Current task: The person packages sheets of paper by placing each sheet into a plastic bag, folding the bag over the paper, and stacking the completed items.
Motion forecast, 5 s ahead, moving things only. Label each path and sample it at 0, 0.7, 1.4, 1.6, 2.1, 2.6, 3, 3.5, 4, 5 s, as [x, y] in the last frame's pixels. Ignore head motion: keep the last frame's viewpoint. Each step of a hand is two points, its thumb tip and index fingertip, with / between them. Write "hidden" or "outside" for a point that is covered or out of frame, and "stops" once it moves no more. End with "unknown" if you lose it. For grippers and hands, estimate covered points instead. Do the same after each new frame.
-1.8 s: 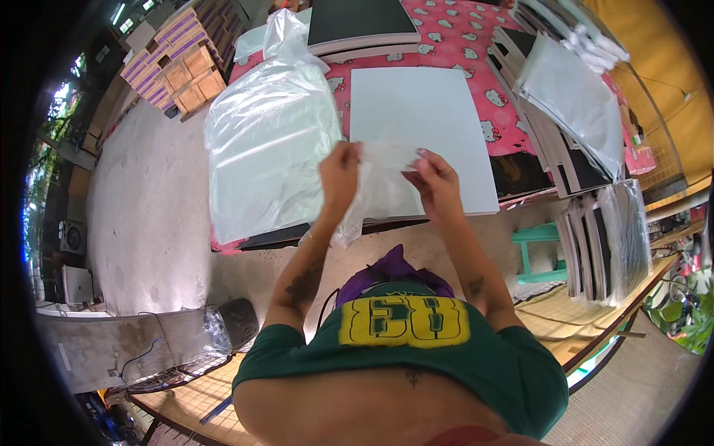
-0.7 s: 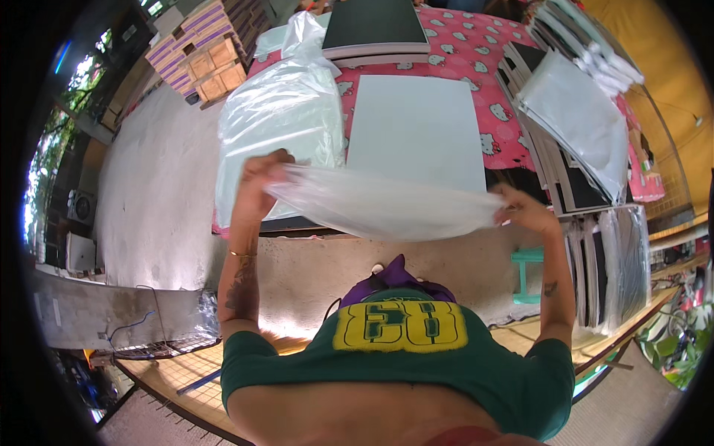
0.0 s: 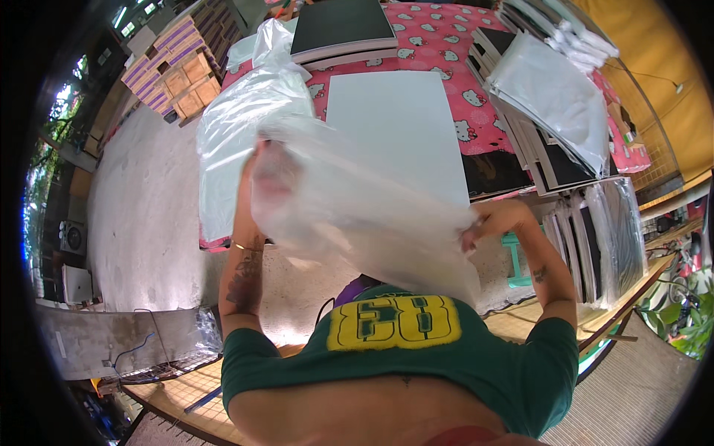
clear plastic bag: [363, 212] [376, 221] [390, 220] [382, 135] [401, 39] [517, 53] [554, 98] [555, 92] stops
black-and-white paper board: [393, 139] [393, 139] [389, 164] [384, 113] [401, 36] [517, 53] [554, 98] stops
clear plastic bag: hidden hidden hidden hidden hidden hidden hidden [263, 179] [300, 184] [389, 149]
left hand: [261, 151]/[289, 150] [271, 190]/[286, 185] [295, 204]/[297, 180] [200, 120]/[220, 96] [317, 95]/[323, 92] [437, 52]/[438, 56] [471, 81]/[470, 85] [263, 197]/[261, 195] [292, 166]/[293, 168] [316, 122]/[321, 128]
right hand: [480, 194]/[467, 204] [479, 216]/[473, 217] [490, 208]/[487, 191] [560, 121]/[546, 95] [474, 107]/[469, 103] [576, 113]/[579, 118] [598, 148]/[597, 148] [514, 109]/[522, 104] [318, 166]/[313, 165] [421, 148]/[420, 151]

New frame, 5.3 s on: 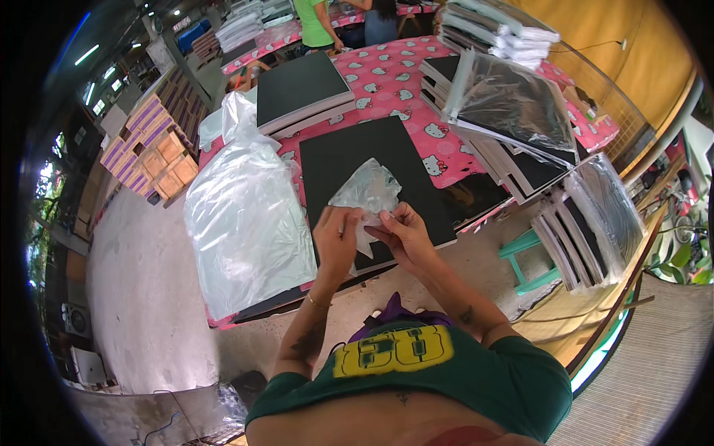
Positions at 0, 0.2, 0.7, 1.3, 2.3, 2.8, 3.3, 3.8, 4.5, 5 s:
clear plastic bag: [366, 198] [361, 207] [406, 199] [438, 230] [357, 258] [373, 267] [268, 181] [331, 70] [486, 49] [527, 84]
black-and-white paper board: [368, 184] [368, 184] [368, 184] [368, 184] [368, 184] [367, 193] [349, 199] [340, 86] [497, 60] [525, 94]
left hand: [351, 212]/[348, 212] [303, 203]/[302, 200] [329, 197]/[326, 194] [350, 281]/[342, 272] [282, 259]/[290, 257] [324, 279]/[317, 268] [227, 242]/[239, 226] [281, 168]/[284, 164] [416, 98]/[421, 103] [464, 103]/[465, 104]
right hand: [389, 213]/[391, 214] [423, 197]/[413, 193] [453, 193]/[445, 185] [512, 166]/[496, 160] [468, 254]/[459, 248] [460, 258]/[461, 234] [500, 196]/[492, 172] [434, 123]/[426, 118] [567, 135]/[568, 130] [565, 134]/[577, 121]

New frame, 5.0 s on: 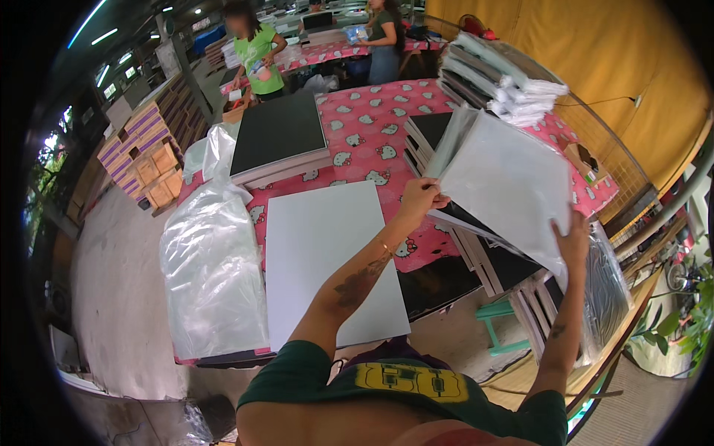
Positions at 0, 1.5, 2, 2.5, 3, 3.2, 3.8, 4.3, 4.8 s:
clear plastic bag: [511, 187] [452, 232] stops
black-and-white paper board: [511, 187] [452, 232] stops
clear plastic bag: hidden [264, 304] [290, 301] [269, 323] [268, 346] [279, 366] [294, 384] [240, 374] [304, 348]
left hand: [440, 186]/[442, 184] [253, 264]/[253, 264] [305, 275]/[303, 270] [290, 291]/[291, 289] [240, 313]/[246, 306] [277, 308]/[284, 299] [241, 364]/[251, 349] [175, 349]/[186, 349] [229, 345]/[236, 339]
right hand: [554, 223]/[571, 207] [309, 289]/[302, 280] [322, 297]/[322, 279] [307, 297]/[307, 281] [342, 315]/[332, 295] [320, 351]/[314, 342] [414, 302]/[403, 285] [368, 295]/[356, 289] [403, 307]/[394, 307]

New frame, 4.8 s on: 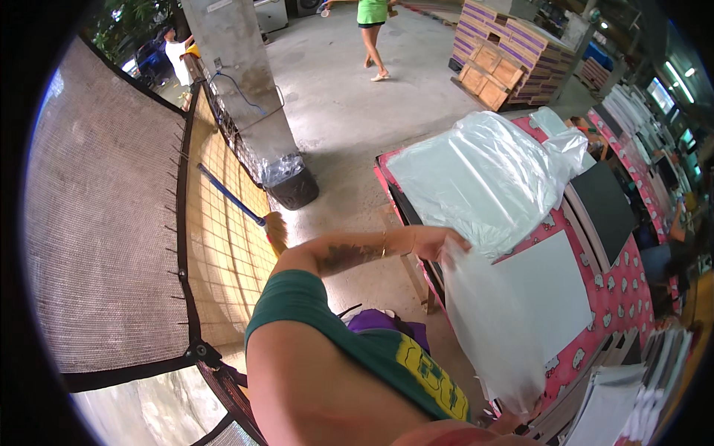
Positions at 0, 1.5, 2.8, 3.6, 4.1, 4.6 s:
clear plastic bag: [493, 329] [629, 267] [630, 397] [603, 422] stops
black-and-white paper board: [541, 295] [633, 266] [629, 400] [603, 424] stops
clear plastic bag: hidden hidden hidden [508, 215] [515, 269] [546, 327]
left hand: [466, 244]/[469, 248] [557, 204]/[561, 205] [605, 326]/[605, 327] [508, 229]/[510, 230] [524, 240]/[522, 237] [461, 109]/[458, 113]
right hand: [508, 387]/[503, 376] [609, 363]/[610, 357] outside [522, 316]/[518, 311] [534, 299]/[532, 293] [568, 421]/[566, 407]

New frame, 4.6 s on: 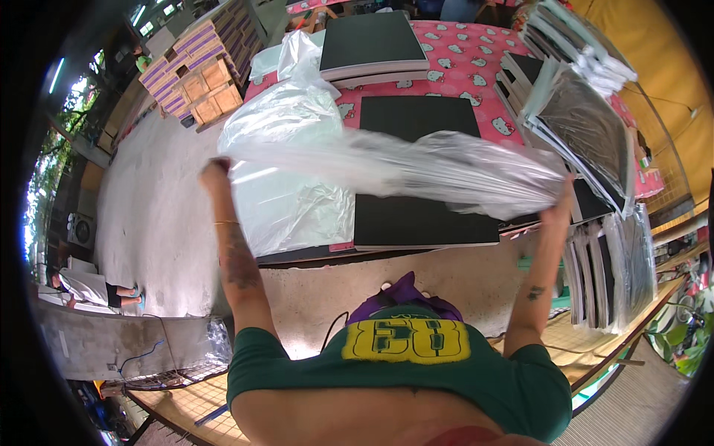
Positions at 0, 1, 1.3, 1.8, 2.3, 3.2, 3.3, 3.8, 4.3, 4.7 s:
clear plastic bag: [446, 169] [473, 194] [457, 187] [474, 240] [473, 149] [468, 245] [444, 232] [438, 253] [438, 244] [467, 137]
black-and-white paper board: [424, 173] [424, 173] [424, 173] [424, 173] [424, 173] [424, 173] [424, 173] [424, 173] [435, 171] [447, 132]
left hand: [208, 161]/[212, 164] [412, 189]/[410, 188] [368, 161]/[368, 161] [400, 203]/[412, 197] [357, 162]/[349, 133] [355, 218]/[361, 219] [346, 162]/[371, 167] [334, 212]/[337, 217] [363, 246]/[355, 227] [256, 124]/[272, 98]
right hand: [568, 174]/[551, 168] [448, 198]/[449, 188] [467, 207]/[458, 188] [451, 250]/[450, 239] [524, 196]/[534, 191] [536, 235]/[528, 221] [520, 257]/[514, 248] [510, 268]/[503, 258] [505, 245]/[509, 229] [606, 142]/[596, 120]

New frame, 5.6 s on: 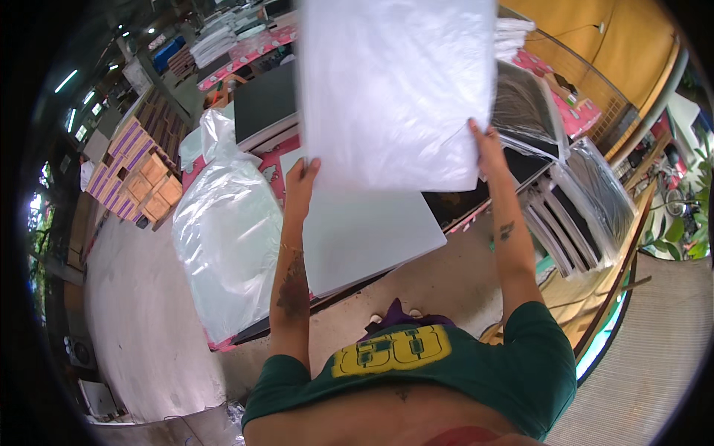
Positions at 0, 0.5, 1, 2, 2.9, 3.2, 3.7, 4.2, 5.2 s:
clear plastic bag: [396, 91] [499, 96] [491, 116] stops
black-and-white paper board: [396, 91] [498, 96] [491, 116] stops
clear plastic bag: hidden hidden [243, 264] [337, 244] [366, 197] [378, 204] [347, 204] [343, 233] [366, 245]
left hand: [317, 161]/[320, 163] [426, 108]/[429, 112] [251, 277]/[245, 270] [294, 195]/[285, 184] [252, 213]/[257, 213] [261, 212]/[270, 202] [236, 175]/[256, 164] [216, 201]/[235, 209] [261, 248]/[270, 238]
right hand: [472, 121]/[469, 122] [495, 141]/[498, 124] [401, 181]/[398, 162] [361, 191]/[356, 175] [464, 99]/[443, 107] [475, 100]/[463, 103] [416, 107]/[390, 111] [425, 136]/[407, 136] [455, 237]/[430, 237]

